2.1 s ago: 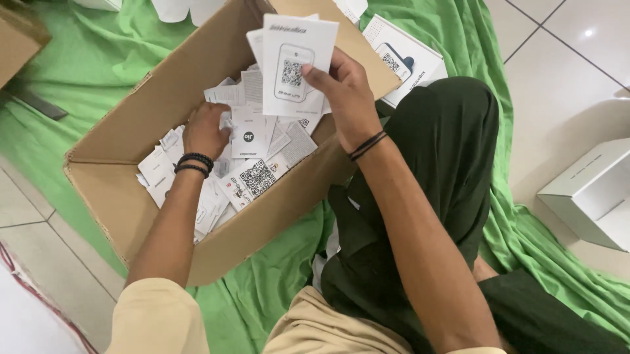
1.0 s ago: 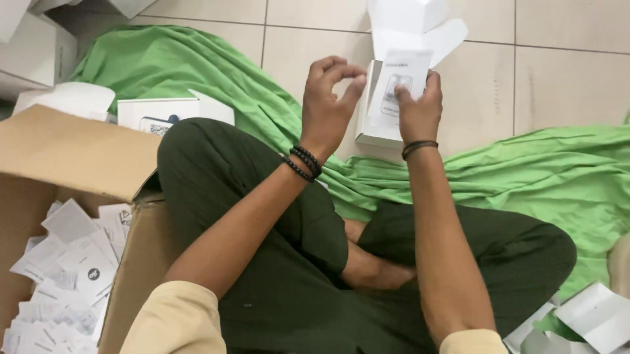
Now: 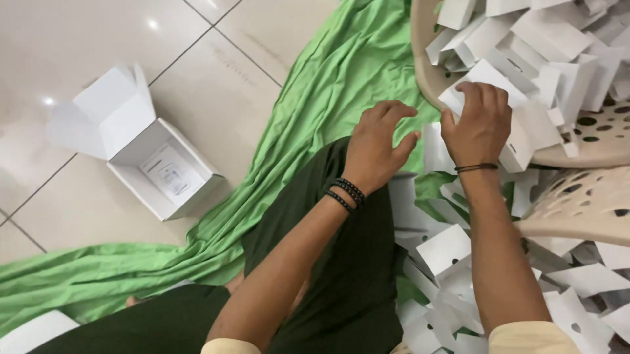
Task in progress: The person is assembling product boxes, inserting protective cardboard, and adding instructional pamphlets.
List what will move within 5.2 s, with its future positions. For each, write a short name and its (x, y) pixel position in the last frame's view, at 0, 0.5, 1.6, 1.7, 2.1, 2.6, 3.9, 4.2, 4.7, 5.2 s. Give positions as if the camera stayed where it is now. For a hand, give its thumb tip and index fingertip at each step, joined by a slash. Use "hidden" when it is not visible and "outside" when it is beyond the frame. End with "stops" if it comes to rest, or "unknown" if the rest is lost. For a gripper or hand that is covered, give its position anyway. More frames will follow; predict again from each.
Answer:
white product box with hinged lid: (165, 169) (165, 169) (193, 166) (193, 166) (179, 160) stops
folded white cardboard insert with slots: (479, 90) (385, 89) (178, 165) (179, 165) (179, 157) (179, 157) (179, 157) (179, 157) (179, 157) hidden
white cardboard insert with round notches: hidden hidden hidden hidden hidden hidden (359, 229) (124, 250) (68, 204) (40, 210)
left hand: (414, 135)/(411, 114) (352, 122)/(305, 68) (189, 187)/(163, 181) (187, 185)/(161, 182) (271, 161)/(257, 134) (577, 330)/(599, 308) (302, 169)/(312, 166) (183, 179)/(188, 161) (140, 179)/(136, 152) (146, 189)/(122, 147)
right hand: (444, 110)/(457, 90) (419, 85)/(414, 71) (181, 152)/(162, 145) (180, 147)/(168, 142) (284, 166)/(282, 151) (608, 307)/(620, 308) (408, 185)/(409, 153) (276, 152)/(242, 149) (184, 146)/(168, 115) (176, 126)/(157, 117)

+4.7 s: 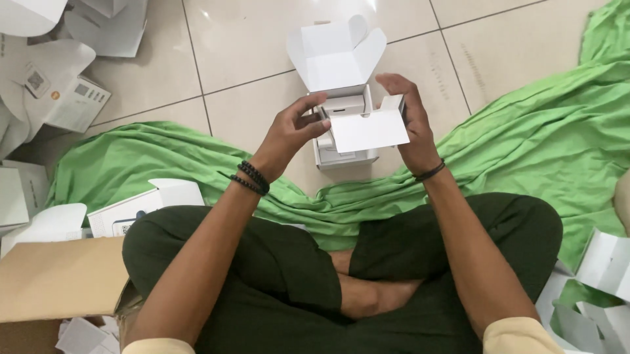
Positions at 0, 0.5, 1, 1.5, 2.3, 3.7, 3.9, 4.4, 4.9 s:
white product box with hinged lid: (344, 123) (344, 123) (344, 123) (344, 123) (344, 123) (344, 123) (333, 112) (348, 110) (343, 108)
white cardboard insert with round notches: (367, 126) (333, 113) (320, 120) (316, 124) (316, 122) (330, 109) stops
left hand: (326, 123)/(325, 97) (320, 133)/(323, 87) (306, 144)/(313, 103) (325, 151)/(310, 99) (306, 140)/(305, 99) (306, 68)/(289, 59) (281, 37)/(293, 43) (277, 59)/(307, 67) (293, 65)/(310, 70)
right hand: (377, 118)/(385, 85) (388, 98)/(368, 80) (351, 111)/(341, 105) (347, 89)/(347, 95) (339, 141)/(336, 112) (384, 71)/(379, 66) (404, 24)/(371, 33) (433, 63)/(390, 66) (411, 67)/(380, 71)

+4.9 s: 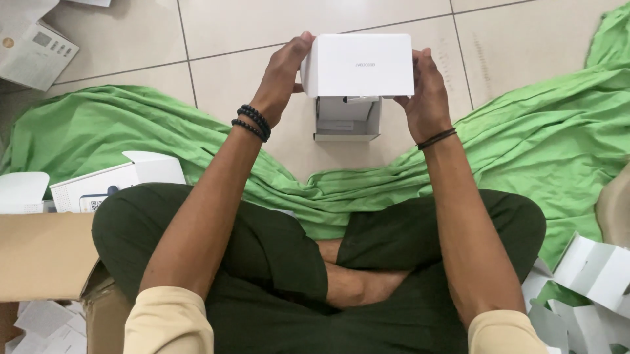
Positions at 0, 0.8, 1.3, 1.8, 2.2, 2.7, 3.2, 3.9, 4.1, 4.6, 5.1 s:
white product box with hinged lid: (352, 90) (360, 94) (361, 74) (363, 77) (358, 71) (361, 70) (347, 91) hidden hidden hidden hidden
left hand: (305, 38)/(320, 47) (325, 83)/(318, 107) (319, 63)/(321, 74) (327, 66)/(326, 53) (320, 80)/(319, 36) (342, 83)/(336, 81) (347, 130)/(326, 141) (332, 106)/(322, 115) (334, 96)/(327, 100) (263, 23)/(259, 30) outside
right hand: (429, 51)/(394, 54) (400, 96)/(397, 93) (418, 80)/(402, 66) (407, 83)/(403, 71) (392, 91)/(415, 53) (381, 90)/(375, 75) (366, 164)/(368, 148) (318, 114)/(322, 81) (323, 118)/(321, 87) (285, 94)/(298, 70) (283, 153)/(299, 124)

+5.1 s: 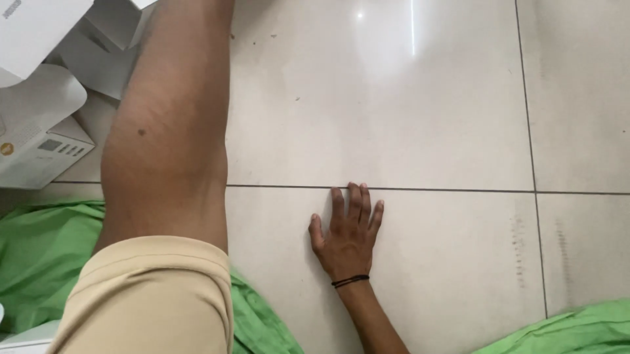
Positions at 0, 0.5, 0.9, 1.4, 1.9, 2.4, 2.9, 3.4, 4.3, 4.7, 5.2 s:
white product box with hinged lid: hidden (377, 131) (362, 239) (355, 234) (351, 221) stops
bunch of pamphlets with Jio logo: hidden hidden hidden hidden hidden outside outside outside outside outside (162, 311)
small white sachet: hidden hidden hidden hidden hidden hidden hidden hidden hidden outside (169, 317)
left hand: (280, 8)/(273, 5) (327, 156)/(364, 136) (316, 177)/(303, 179) (326, 241)/(313, 222) outside outside outside outside outside outside outside
right hand: (317, 215)/(337, 188) (407, 205)/(421, 195) (386, 258)/(408, 234) (378, 259)/(401, 240) outside outside outside outside outside outside (174, 320)/(181, 283)

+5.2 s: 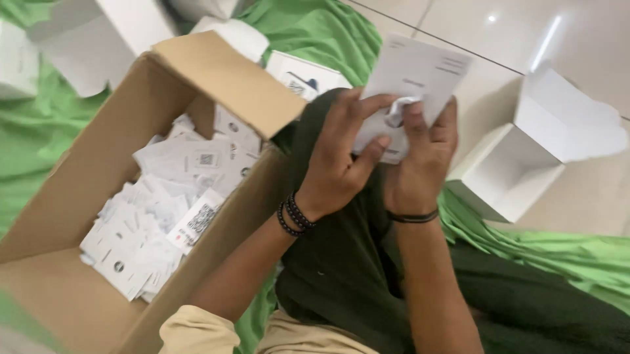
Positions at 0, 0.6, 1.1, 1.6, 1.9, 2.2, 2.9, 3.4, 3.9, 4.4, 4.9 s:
white product box with hinged lid: (507, 172) (495, 156) (473, 142) (473, 142) (473, 142) (473, 142) (473, 142) (473, 142) (473, 142) (473, 142) (507, 169)
bunch of pamphlets with Jio logo: (408, 96) (479, 150) (474, 152) (474, 152) (474, 152) (474, 152) (474, 152) (474, 152) (474, 152) (474, 152) hidden
folded white cardboard insert with slots: outside outside outside outside outside outside outside outside outside outside (525, 174)
left hand: (381, 133)/(377, 101) (481, 149)/(470, 135) (624, 222)/outside outside outside outside outside outside outside outside (558, 155)/(584, 155)
right hand: (415, 106)/(421, 87) (485, 152)/(481, 140) outside outside outside outside outside outside outside outside (545, 216)/(560, 225)

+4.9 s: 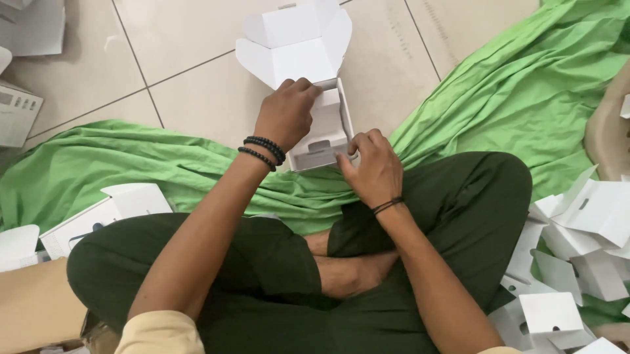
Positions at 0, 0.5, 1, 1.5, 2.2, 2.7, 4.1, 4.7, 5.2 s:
white product box with hinged lid: (320, 126) (305, 128) stops
folded white cardboard insert with slots: (321, 126) (299, 122) (299, 122) (299, 122) (299, 122) hidden hidden hidden hidden
white cardboard insert with round notches: hidden hidden hidden outside outside (367, 193) (317, 111) (314, 121) (315, 119)
left hand: (302, 107)/(316, 91) (375, 111)/(377, 106) outside outside (564, 349)/(581, 253) (334, 212)/(349, 112) (297, 143)/(275, 84) (294, 147)/(274, 98) (305, 145)/(283, 90)
right hand: (338, 155)/(353, 151) (376, 169)/(391, 171) outside outside outside (318, 114)/(291, 89) (356, 90)/(342, 68) (340, 116)/(335, 83) (336, 118)/(343, 79)

